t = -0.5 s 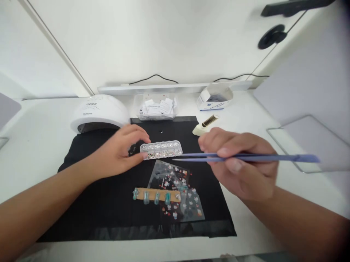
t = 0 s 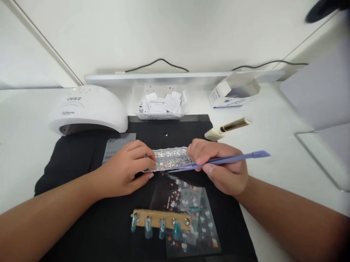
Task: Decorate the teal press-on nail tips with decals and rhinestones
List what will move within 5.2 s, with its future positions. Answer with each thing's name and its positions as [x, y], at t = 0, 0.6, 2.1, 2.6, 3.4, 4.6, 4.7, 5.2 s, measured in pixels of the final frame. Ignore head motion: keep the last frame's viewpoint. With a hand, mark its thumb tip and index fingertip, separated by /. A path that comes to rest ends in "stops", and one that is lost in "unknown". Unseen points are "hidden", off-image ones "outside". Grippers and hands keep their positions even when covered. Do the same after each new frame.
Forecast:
purple tweezers: [219, 161] [206, 151] [202, 166] [204, 169] [202, 170] [205, 175] [205, 177] [227, 200]
left hand: [152, 170]/[154, 171] [155, 170]/[156, 171] [159, 157]/[159, 163] [158, 157]/[161, 161] [159, 157]/[160, 160] [161, 170]/[161, 168] [162, 172]/[160, 168] [162, 170]/[162, 171]
right hand: [203, 165]/[198, 166] [189, 160]/[187, 164] [185, 170]/[175, 170] [183, 171]/[173, 170] [183, 170]/[175, 171] [198, 183]/[192, 183] [198, 184]/[192, 183] [205, 203]/[197, 206]

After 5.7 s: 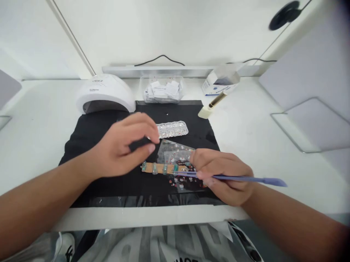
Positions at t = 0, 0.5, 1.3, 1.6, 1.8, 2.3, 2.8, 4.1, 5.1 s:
purple tweezers: [230, 178] [226, 180] [224, 181] [223, 181] [224, 181] [225, 182] [226, 184] [225, 178] [235, 144]
left hand: [152, 144]/[158, 145] [152, 173]/[161, 173] [148, 155]/[150, 151] [148, 152]/[147, 147] [146, 160]/[149, 157] [152, 174]/[160, 175] [154, 175]/[163, 177] stops
right hand: [207, 179]/[201, 184] [198, 179]/[195, 185] [197, 178]/[194, 185] [197, 178]/[195, 186] [198, 178]/[194, 185] [198, 177]/[195, 186] [198, 180]/[195, 188] [207, 175]/[202, 180] [215, 148]/[212, 144]

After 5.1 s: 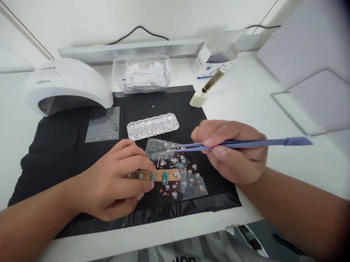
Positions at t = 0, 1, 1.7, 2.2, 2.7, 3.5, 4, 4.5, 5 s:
purple tweezers: [240, 145] [232, 140] [228, 123] [214, 155] [200, 169] [197, 166] [203, 182] stops
wooden nail stand with teal tips: [153, 175] [152, 177] [150, 175] [134, 177] stops
single teal press-on nail tip: hidden hidden hidden hidden hidden [182, 173] [181, 169] [176, 182] [169, 180]
left hand: [139, 187]/[150, 189] [136, 183]/[147, 179] [135, 180]/[151, 158] [120, 182]/[136, 157] [86, 185]/[89, 159] [83, 158]/[93, 145] [94, 151]/[101, 136] [94, 155]/[101, 139] [96, 153]/[103, 135]
right hand: [211, 150]/[206, 148] [207, 142]/[203, 140] [212, 123]/[206, 122] [201, 152]/[193, 151] [200, 165]/[177, 167] [195, 170]/[191, 164] [183, 168]/[189, 168] [179, 182]/[182, 179] [157, 181]/[168, 177]

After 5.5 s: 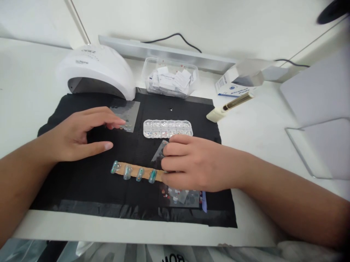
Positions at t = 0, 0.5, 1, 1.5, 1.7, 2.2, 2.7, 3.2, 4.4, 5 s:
single teal press-on nail tip: [171, 180] [166, 177] [166, 179] [166, 179] [168, 180] [167, 180] hidden hidden [165, 177] [165, 177]
left hand: [113, 141]/[124, 126] [112, 147]/[127, 133] [113, 149]/[129, 135] [113, 148]/[129, 135] [113, 149]/[129, 136] [114, 148]/[129, 135] [114, 150]/[128, 135] [114, 149]/[129, 134] [112, 135]/[123, 123] [148, 120]/[151, 119]
right hand: [168, 180]/[168, 178] [168, 172]/[162, 177] [168, 170]/[164, 178] [168, 168]/[165, 178] [168, 171]/[165, 179] [167, 172]/[167, 179] [167, 169]/[167, 178] [167, 170]/[166, 178] [190, 148]/[202, 152] [175, 140]/[173, 125]

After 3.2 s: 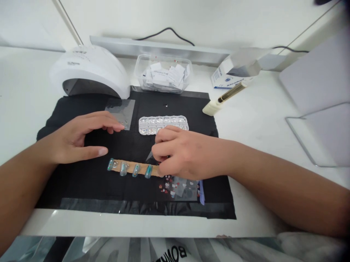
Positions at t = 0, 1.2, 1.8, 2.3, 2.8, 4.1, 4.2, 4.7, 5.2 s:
purple tweezers: [201, 186] [201, 186] [201, 186] [201, 186] [201, 186] [201, 186] [201, 186] [201, 171] [287, 88]
left hand: [110, 147]/[124, 131] [108, 133]/[117, 122] [141, 117]/[144, 116] [158, 132]/[159, 129] [163, 123]/[160, 127] [161, 117]/[162, 122] stops
right hand: [162, 165]/[163, 173] [182, 141]/[194, 145] [171, 136]/[169, 121] [170, 135]/[172, 127] [170, 136]/[173, 128] [189, 132]/[185, 119] [204, 141]/[195, 141] [206, 156]/[199, 158] [279, 73]/[234, 98]

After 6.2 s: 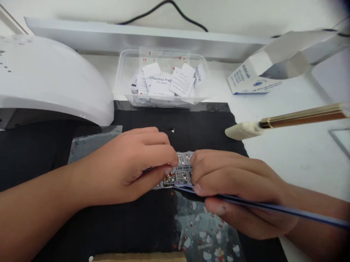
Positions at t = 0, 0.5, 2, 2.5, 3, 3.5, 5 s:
purple tweezers: [265, 206] [261, 192] [260, 196] [258, 194] [263, 192] hidden hidden
wooden nail stand with teal tips: [139, 258] [139, 258] [139, 258] [139, 258] [139, 258] [139, 258] [173, 254]
left hand: [171, 165]/[171, 173] [172, 165]/[172, 173] [169, 164]/[172, 173] [170, 163]/[173, 172] [170, 165]/[172, 173] [167, 169]/[172, 171] outside
right hand: [202, 198]/[200, 203] [197, 191]/[194, 194] [196, 192]/[194, 196] [194, 192]/[193, 193] [201, 193]/[201, 198] [243, 201]/[235, 203] unknown

